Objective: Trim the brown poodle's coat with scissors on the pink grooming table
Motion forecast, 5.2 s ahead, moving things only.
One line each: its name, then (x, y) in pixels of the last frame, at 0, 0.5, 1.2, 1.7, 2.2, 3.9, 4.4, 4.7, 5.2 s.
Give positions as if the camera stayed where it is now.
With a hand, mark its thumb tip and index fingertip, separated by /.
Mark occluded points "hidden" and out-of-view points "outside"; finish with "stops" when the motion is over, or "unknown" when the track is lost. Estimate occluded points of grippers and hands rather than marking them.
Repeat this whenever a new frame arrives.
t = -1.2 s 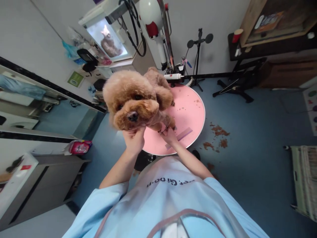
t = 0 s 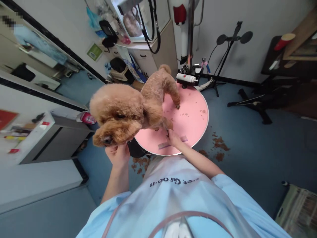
straight silver grooming scissors: (167, 131) (168, 129) (169, 127) (169, 126) (168, 125) hidden (172, 122) (182, 126) (219, 130)
brown poodle: (136, 109) (135, 110) (133, 111) (136, 111) (135, 109) hidden hidden (134, 116) (134, 116)
left hand: (127, 138)/(124, 138) (125, 141)/(123, 140) (125, 143)/(122, 143) (126, 143)/(125, 146) (128, 142)/(118, 144) unknown
right hand: (167, 136)/(167, 133) (169, 136)/(169, 132) (171, 135)/(169, 126) (175, 133)/(170, 127) (177, 131)/(171, 128) unknown

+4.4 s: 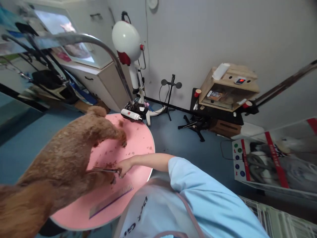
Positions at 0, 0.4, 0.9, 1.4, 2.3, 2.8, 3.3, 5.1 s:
straight silver grooming scissors: (109, 171) (120, 175) (156, 176) (185, 133) (200, 120) (200, 121) (186, 134) hidden
right hand: (122, 177)/(117, 176) (130, 187)/(129, 174) (166, 184)/(164, 173) (194, 136)/(190, 131) (208, 121)/(204, 117) (209, 123)/(204, 119) (198, 132)/(192, 131) unknown

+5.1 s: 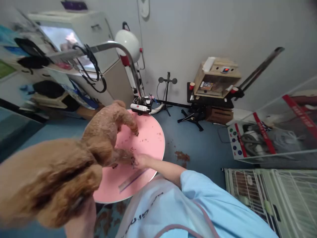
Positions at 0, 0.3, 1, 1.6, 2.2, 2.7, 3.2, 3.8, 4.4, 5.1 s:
straight silver grooming scissors: hidden (131, 162) (123, 164) (125, 168) (130, 164) (129, 159) (129, 156) (129, 152) (130, 152) (135, 155)
brown poodle: hidden hidden (81, 145) (79, 149) (78, 157) (75, 159) (75, 157) (76, 158) (73, 163) (71, 167)

